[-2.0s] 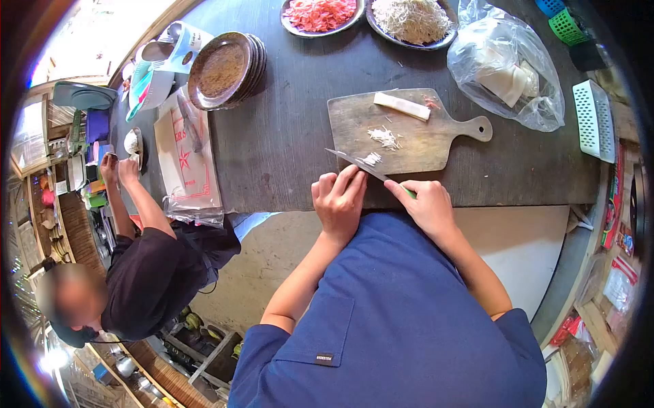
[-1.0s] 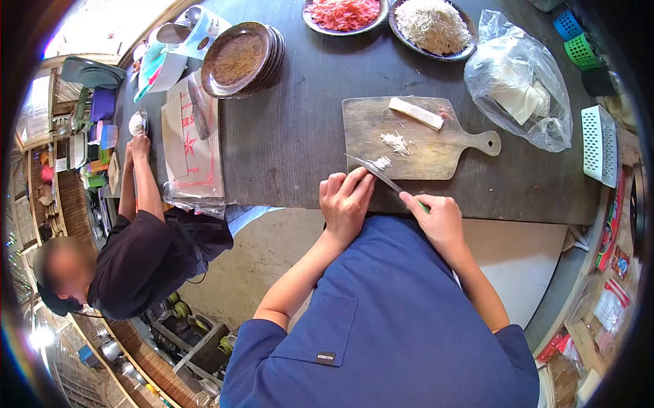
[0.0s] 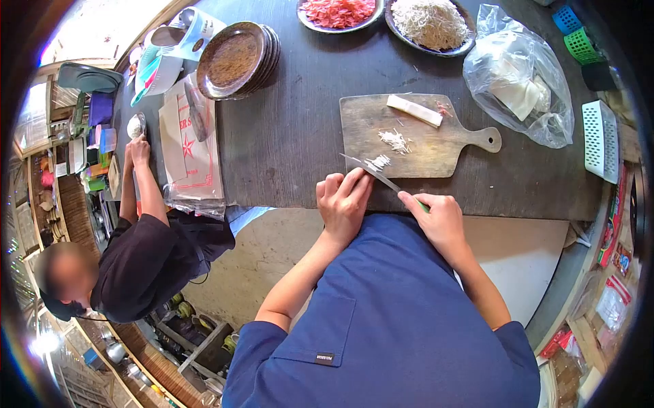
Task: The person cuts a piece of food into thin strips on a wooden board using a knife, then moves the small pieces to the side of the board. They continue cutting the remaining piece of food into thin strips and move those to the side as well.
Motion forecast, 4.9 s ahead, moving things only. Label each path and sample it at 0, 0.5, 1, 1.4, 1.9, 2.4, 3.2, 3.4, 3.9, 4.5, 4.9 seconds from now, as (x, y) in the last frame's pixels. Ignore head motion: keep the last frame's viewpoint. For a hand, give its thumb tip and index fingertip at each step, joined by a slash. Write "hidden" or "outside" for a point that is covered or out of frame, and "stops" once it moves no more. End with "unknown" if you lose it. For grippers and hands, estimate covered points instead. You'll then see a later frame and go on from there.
green-handled knife: (385, 180) (382, 178) (380, 175) (379, 177) (384, 181) (374, 172) (378, 176) (382, 180) (381, 179) stops

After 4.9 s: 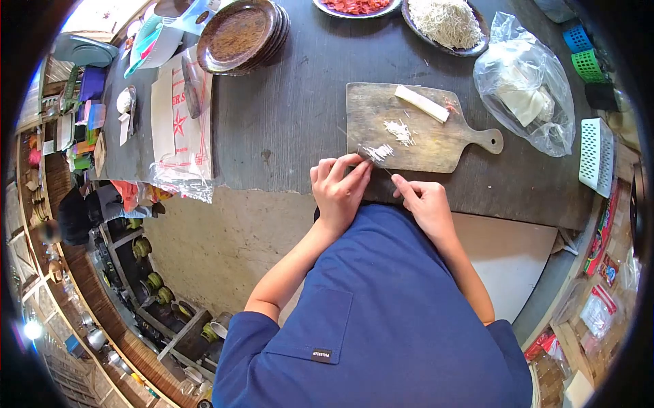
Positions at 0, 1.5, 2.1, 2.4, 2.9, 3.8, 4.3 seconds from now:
green-handled knife: (381, 165) (430, 155) (467, 148) (466, 146) (461, 149) (417, 145) (415, 160)
small bunch of white food shreds: (380, 152) (403, 130) (411, 132) stops
thin pale food strip: hidden hidden (430, 106) (429, 106) (420, 113) (384, 142) (386, 140)
left hand: (367, 170)/(367, 163) (367, 131)/(365, 116) (421, 113)/(428, 99) (418, 109)/(424, 100) (410, 113)/(419, 104) (368, 148)/(367, 140) (389, 153)/(393, 144)
right hand: (394, 181)/(399, 197) (439, 167)/(434, 186) (475, 167)/(457, 182) (475, 163)/(457, 177) (468, 162)/(452, 177) (432, 158)/(423, 179) (429, 184)/(429, 157)

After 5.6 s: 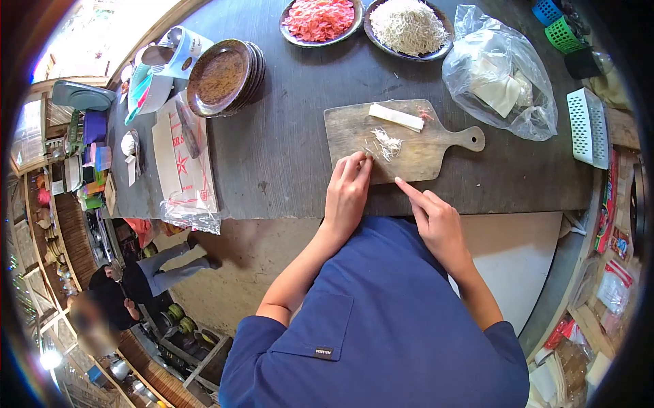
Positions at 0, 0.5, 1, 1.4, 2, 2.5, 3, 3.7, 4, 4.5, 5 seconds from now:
green-handled knife: (392, 176) (390, 178) (389, 179) (388, 178) (392, 181) (382, 168) (379, 168) (380, 168) (393, 181) stops
right hand: (413, 204)/(399, 178) (409, 209)/(396, 181) (410, 210)/(394, 181) (409, 210)/(392, 181) (413, 215)/(399, 186) (404, 200)/(388, 170) (401, 202)/(386, 173) (402, 200)/(387, 171) (412, 214)/(399, 185) (413, 213)/(399, 185) (406, 211)/(393, 182)

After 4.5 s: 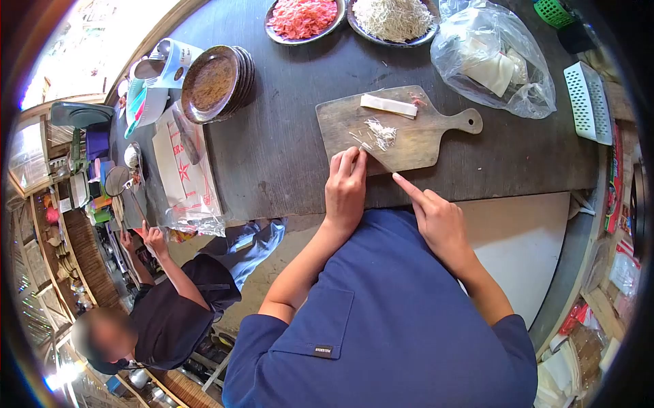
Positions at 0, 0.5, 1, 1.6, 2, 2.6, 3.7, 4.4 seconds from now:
green-handled knife: (389, 171) (385, 169) (383, 166) stops
right hand: (413, 202)/(396, 174) (406, 200)/(389, 171) (404, 195)/(387, 167) (403, 195)/(385, 168) (401, 192)/(382, 166) (404, 195)/(385, 169) (401, 193)/(383, 167) (404, 196)/(385, 171)

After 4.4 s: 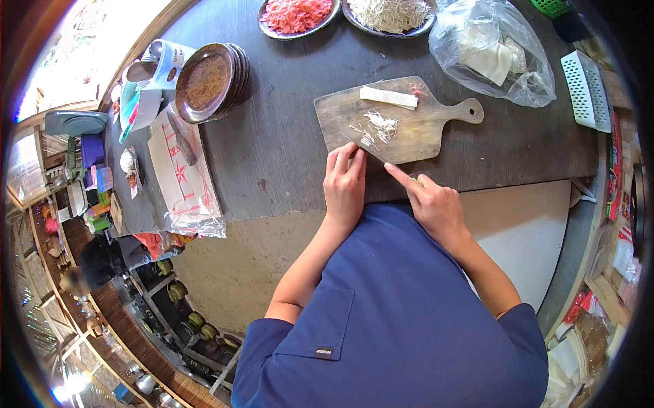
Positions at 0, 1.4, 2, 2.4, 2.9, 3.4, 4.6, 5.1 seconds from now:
green-handled knife: (381, 160) (380, 160) (368, 151) (369, 149) (374, 158) stops
right hand: (408, 188)/(387, 164) (406, 186)/(384, 161) (397, 178)/(375, 155) (396, 176)/(372, 154) (398, 181)/(377, 161) (404, 182)/(384, 163) stops

